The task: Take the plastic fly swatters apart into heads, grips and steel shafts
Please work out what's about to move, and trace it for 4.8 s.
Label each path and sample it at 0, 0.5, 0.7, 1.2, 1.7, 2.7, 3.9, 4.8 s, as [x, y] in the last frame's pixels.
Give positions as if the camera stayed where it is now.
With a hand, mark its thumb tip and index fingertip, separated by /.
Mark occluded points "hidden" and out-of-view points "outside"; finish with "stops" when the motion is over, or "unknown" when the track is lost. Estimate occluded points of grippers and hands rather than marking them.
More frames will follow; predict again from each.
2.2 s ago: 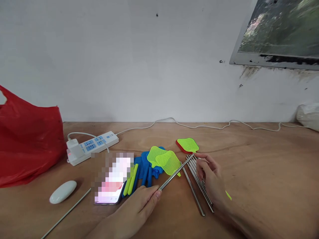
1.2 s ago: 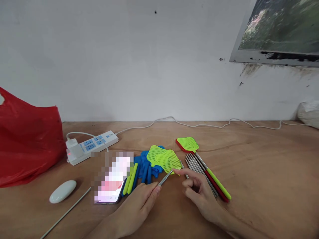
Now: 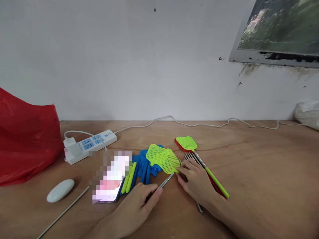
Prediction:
green swatter head: [167, 161] [166, 161] [166, 161] [166, 161] [165, 161] [179, 151] [186, 157] [184, 159]
right hand: [179, 171]/[176, 174] [180, 170]/[176, 171] [181, 170]/[177, 171] [179, 172]/[173, 171] [179, 173]/[170, 164] [184, 158]/[182, 161] [179, 167]/[178, 164] [176, 170]/[175, 169]

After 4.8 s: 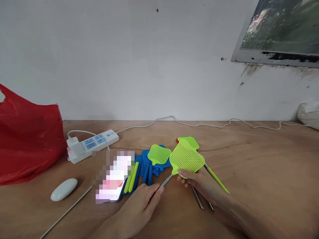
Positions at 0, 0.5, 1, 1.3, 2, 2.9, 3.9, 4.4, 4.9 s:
steel shaft: [164, 184] [165, 185] [165, 185] [168, 182] [179, 191] [181, 185] [182, 169] [177, 170] [172, 176]
green swatter head: [186, 159] [187, 160] [188, 161] [191, 153] [196, 146] [195, 151] [215, 145] [206, 146] [201, 152]
green swatter grip: [134, 177] [134, 177] [134, 177] [134, 177] hidden [156, 178] [159, 188] [157, 189] [156, 190]
left hand: [164, 189]/[156, 207] [164, 190]/[157, 208] [166, 188]/[159, 206] [164, 185]/[159, 202] [143, 170]/[140, 172] [156, 180]/[156, 184] [161, 188]/[161, 195] [161, 186]/[160, 195] [162, 186]/[158, 200]
right hand: [179, 170]/[177, 169] [178, 172]/[177, 174] [178, 172]/[177, 175] [183, 163]/[184, 162] [191, 154]/[189, 160] [191, 155]/[187, 156] [207, 148]/[202, 150] [193, 154]/[189, 154] [185, 162]/[180, 164]

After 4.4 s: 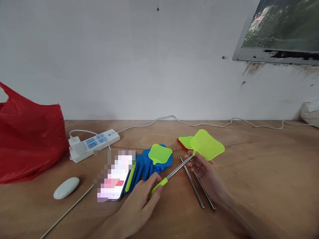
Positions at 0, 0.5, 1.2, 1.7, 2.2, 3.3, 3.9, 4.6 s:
steel shaft: [178, 169] [169, 174] hidden [199, 159] [200, 154] [194, 161] stops
green swatter head: [207, 145] [200, 151] [176, 137] [190, 137] [188, 138] [180, 146] stops
green swatter grip: [158, 188] [156, 189] [213, 208] [222, 194] [224, 192] [221, 200] stops
steel shaft: hidden hidden hidden hidden hidden hidden [200, 165] [185, 172]
left hand: [162, 185]/[161, 193] [163, 185]/[158, 199] [165, 186]/[158, 202] [164, 189]/[157, 202] [164, 189]/[156, 203] [164, 190]/[156, 204] [164, 189]/[157, 203] [154, 182]/[152, 191]
right hand: [194, 153]/[190, 153] [186, 161]/[180, 164] [188, 156]/[188, 167] [201, 158]/[197, 151] [202, 156]/[199, 154] [198, 163]/[199, 166] [196, 159]/[199, 163] [180, 176]/[182, 176]

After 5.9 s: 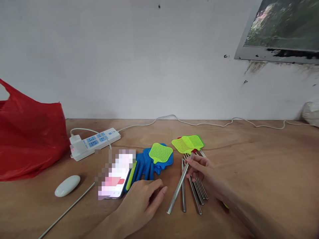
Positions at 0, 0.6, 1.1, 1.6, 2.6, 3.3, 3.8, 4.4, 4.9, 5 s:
steel shaft: [180, 185] [174, 181] [173, 184] [174, 190] [178, 188] [181, 184] [178, 190] [175, 198] [169, 198] [171, 197]
left hand: [165, 188]/[155, 201] [168, 196]/[155, 206] [165, 204]/[151, 213] [164, 209]/[150, 215] [171, 209]/[155, 216] [172, 197]/[151, 215] [172, 207]/[148, 224] [174, 214]/[154, 219] [169, 219]/[146, 224] [165, 226]/[143, 228]
right hand: [186, 160]/[186, 165] [185, 165]/[186, 169] [183, 167]/[184, 171] [179, 169]/[190, 185] [180, 171]/[193, 189] [189, 162]/[201, 179] [190, 160]/[202, 179] [179, 176]/[190, 194] [187, 165]/[197, 181] [190, 161]/[199, 177]

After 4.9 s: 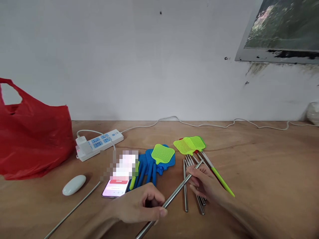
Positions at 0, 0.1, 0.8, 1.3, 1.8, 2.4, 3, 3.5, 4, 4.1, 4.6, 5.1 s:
steel shaft: [172, 197] [174, 196] [165, 193] [166, 173] [164, 176] [166, 176] [170, 166] [168, 171] [166, 176] [166, 181] [166, 179] [164, 173]
steel shaft: [185, 188] [185, 188] [185, 188] [185, 188] [185, 188] [185, 188] [185, 188] [185, 188] [185, 188] [185, 188] [182, 171] [177, 184]
left hand: [172, 217]/[150, 222] [169, 223]/[147, 226] [170, 205]/[149, 223] [157, 177]/[151, 185] [148, 176]/[143, 184] [154, 175]/[147, 183] [154, 171]/[147, 181] [155, 173]/[147, 185] [159, 178]/[152, 190] [161, 180]/[155, 191] [162, 180]/[155, 192] [159, 175]/[153, 189]
right hand: [189, 165]/[200, 181] [192, 162]/[202, 177] [198, 154]/[203, 167] [197, 160]/[194, 160] [191, 159]/[190, 169] [190, 163]/[189, 174] [201, 154]/[195, 158] [197, 156]/[189, 164] [189, 165]/[184, 181] [186, 168]/[182, 187] [182, 166]/[182, 186] [189, 188]/[174, 189]

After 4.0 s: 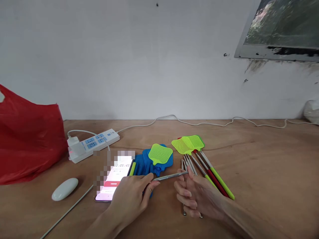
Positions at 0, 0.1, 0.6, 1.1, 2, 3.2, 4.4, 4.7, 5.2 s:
steel shaft: [163, 178] [163, 183] [163, 182] [161, 174] [160, 171] [160, 171] [158, 174] stops
green swatter head: [160, 153] [160, 153] [160, 153] [160, 153] [160, 153] [167, 167] [186, 153] stops
steel shaft: [182, 166] [182, 166] [179, 173] [174, 186] hidden hidden hidden hidden hidden
left hand: [156, 180]/[148, 193] [158, 182]/[151, 193] [159, 182]/[152, 195] [156, 177]/[149, 191] [152, 175]/[155, 179] [154, 176]/[154, 182] [157, 177]/[154, 183] [157, 178]/[155, 185] [157, 181]/[155, 186]
right hand: [186, 167]/[181, 184] [184, 169]/[179, 189] [180, 168]/[179, 189] [187, 190]/[171, 192] [189, 177]/[182, 180] [178, 182]/[172, 164] [198, 156]/[193, 154] [198, 156]/[194, 154] [198, 159]/[194, 160]

